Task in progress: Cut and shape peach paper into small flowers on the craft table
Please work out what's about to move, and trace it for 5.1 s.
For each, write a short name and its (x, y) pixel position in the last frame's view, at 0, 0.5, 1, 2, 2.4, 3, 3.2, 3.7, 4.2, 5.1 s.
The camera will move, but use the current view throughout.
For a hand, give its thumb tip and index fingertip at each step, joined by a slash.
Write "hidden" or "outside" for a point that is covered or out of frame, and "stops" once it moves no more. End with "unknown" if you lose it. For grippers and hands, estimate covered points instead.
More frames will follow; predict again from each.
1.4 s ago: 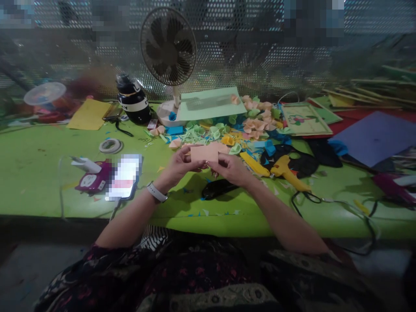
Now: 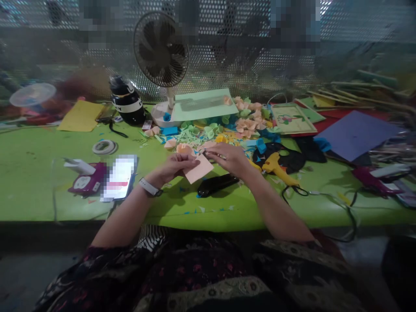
folded peach paper: (198, 169) (195, 167) (194, 158) (185, 151) (181, 151) (183, 152) (183, 152) (182, 152) (182, 151) (184, 154)
black-handled scissors: (205, 156) (207, 155) (213, 157) (216, 149) (208, 157) stops
left hand: (199, 164)/(195, 165) (199, 160)/(195, 162) (196, 155)/(192, 154) (192, 154)/(189, 155) (190, 147)/(189, 149) (191, 150)/(190, 152) (191, 149)/(190, 152) (191, 147)/(190, 151) (191, 148)/(190, 152) (193, 150)/(194, 150)
right hand: (209, 155)/(203, 153) (213, 159)/(210, 154) (222, 162)/(219, 159) (209, 159)/(215, 155) (205, 168)/(214, 165) (203, 171)/(211, 168) stops

